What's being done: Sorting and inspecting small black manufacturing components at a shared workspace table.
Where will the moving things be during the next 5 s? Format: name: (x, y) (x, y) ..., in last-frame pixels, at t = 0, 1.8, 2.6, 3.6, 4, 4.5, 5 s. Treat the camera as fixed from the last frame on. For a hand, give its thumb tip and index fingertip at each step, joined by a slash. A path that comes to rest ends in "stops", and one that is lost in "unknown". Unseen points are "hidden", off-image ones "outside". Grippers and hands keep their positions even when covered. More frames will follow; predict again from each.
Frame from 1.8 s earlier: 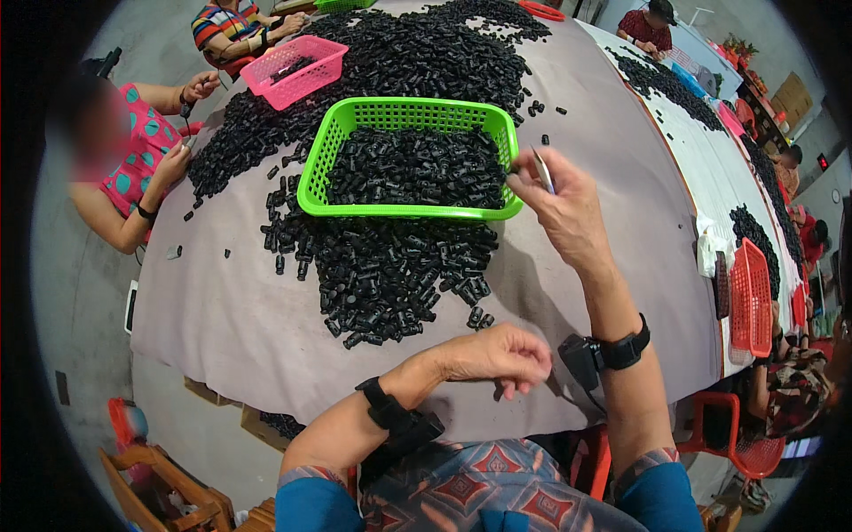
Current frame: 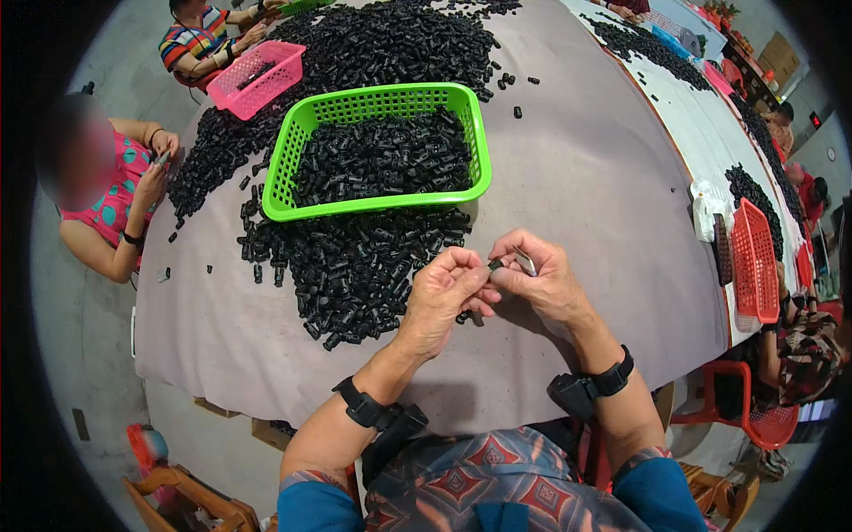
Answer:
small utility blade: (526, 262) (519, 258) (520, 251) (507, 147) (499, 276) (481, 305) (525, 262)
small black plastic component: (494, 267) (489, 270) (486, 269) (451, 155) hidden hidden hidden
small black plastic component: hidden hidden hidden (470, 312) (470, 312) (464, 319) (499, 255)
left hand: (481, 268)/(482, 267) (487, 279)/(491, 272) (474, 268)/(488, 269) (524, 364)/(530, 359) (502, 413)/(523, 394) (499, 420)/(525, 399) (508, 351)/(505, 349)
right hand: (493, 271)/(495, 264) (496, 258)/(496, 264) (493, 260)/(492, 262) (475, 158)/(481, 155) (481, 299)/(488, 286) (475, 330)/(473, 302) (494, 272)/(503, 254)

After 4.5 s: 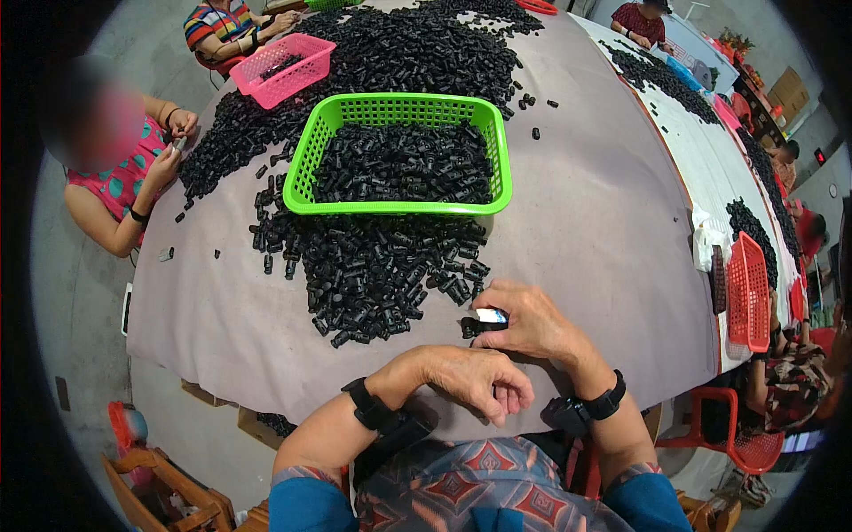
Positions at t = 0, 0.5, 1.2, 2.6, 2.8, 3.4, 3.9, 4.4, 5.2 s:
small utility blade: (491, 315) (537, 277) (542, 273) (540, 278) (543, 272) (542, 273) (516, 278) (513, 283) (540, 252)
small black plastic component: (475, 327) (514, 268) (510, 278) (504, 277) (506, 281) (506, 285) (495, 270) stops
left hand: (500, 427)/(525, 408) (513, 361)/(510, 359) (494, 281)/(504, 281) (494, 280)/(505, 279) (499, 283)/(512, 286) (499, 279)/(509, 286) (482, 270)/(496, 271) (482, 268)/(496, 270) (486, 273)/(500, 277)
right hand: (483, 339)/(483, 312) (507, 284)/(516, 268) (514, 282)/(509, 274) (507, 284)/(498, 270) (510, 281)/(500, 275) (512, 280)/(501, 276) (511, 281)/(511, 274) (505, 287)/(505, 280) (541, 254)/(537, 269)

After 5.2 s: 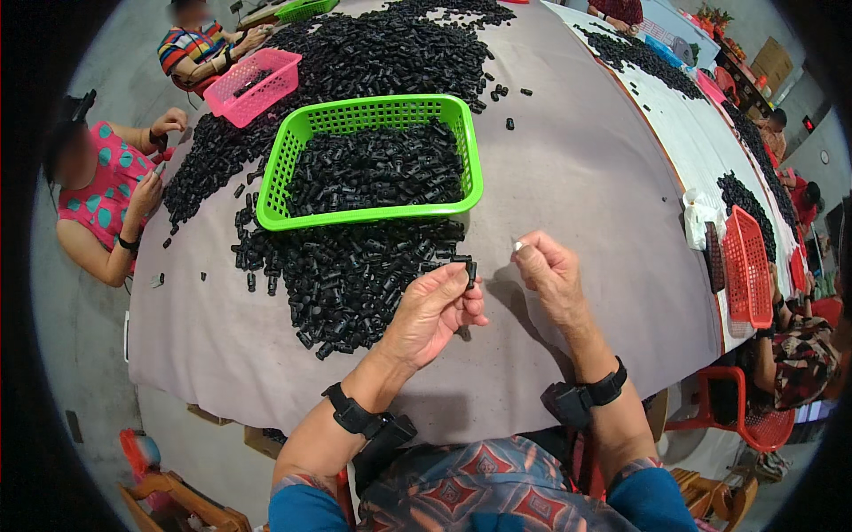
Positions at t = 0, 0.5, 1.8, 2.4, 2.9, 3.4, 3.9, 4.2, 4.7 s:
small utility blade: (518, 246) (486, 280) (514, 269) (519, 265) (514, 271) (498, 164) (473, 258) (488, 261) (472, 255)
left hand: (462, 273)/(477, 276) (459, 270)/(473, 271) (473, 278)/(492, 286) (474, 282)/(489, 291) (476, 280)/(491, 296) (513, 341)/(519, 336) (505, 352)/(521, 345) (507, 352)/(519, 344) (514, 346)/(519, 344)
right hand: (519, 248)/(516, 264) (486, 282)/(488, 283) (486, 276)/(482, 278) (490, 268)/(490, 271) (489, 272)/(487, 278) (471, 158)/(474, 162) (477, 267)/(470, 254) (490, 268)/(485, 254) (474, 265)/(473, 249)

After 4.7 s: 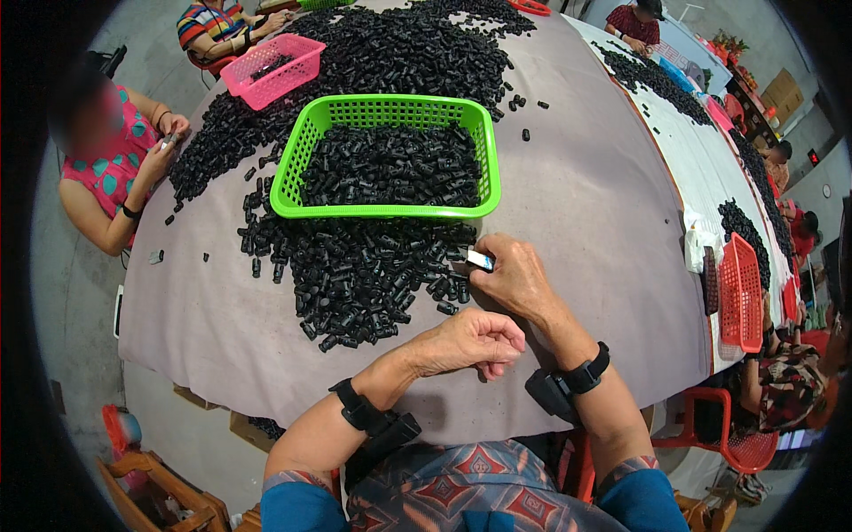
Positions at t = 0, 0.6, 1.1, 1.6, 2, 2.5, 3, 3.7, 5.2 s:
small utility blade: (479, 261) (522, 279) (523, 277) (526, 270) (524, 275) (528, 270) (518, 280) (516, 282) (523, 274)
small black plastic component: (470, 267) (487, 271) (490, 277) (490, 283) (491, 278) (491, 287) (492, 276) (488, 287) (486, 281)
left hand: (516, 351)/(520, 350) (476, 277)/(487, 273) (477, 277)/(492, 281) (481, 282)/(493, 286) (478, 281)/(493, 285) (479, 283)/(493, 290) (477, 284)/(487, 281) (482, 289)/(492, 287) (478, 278)/(492, 285)
right hand: (481, 270)/(481, 254) (490, 282)/(495, 267) (487, 288)/(489, 275) (497, 273)/(493, 277) (491, 284)/(485, 279) (502, 271)/(493, 281) (485, 283)/(492, 277) (491, 274)/(497, 281) (494, 276)/(493, 275)

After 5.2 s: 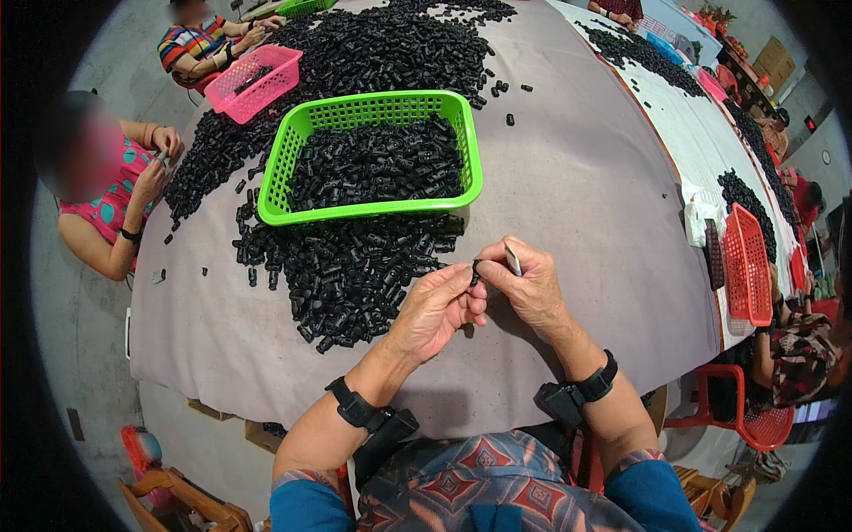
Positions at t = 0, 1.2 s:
small utility blade: (513, 261) (485, 271)
left hand: (466, 268)/(481, 275) (456, 262)/(468, 263)

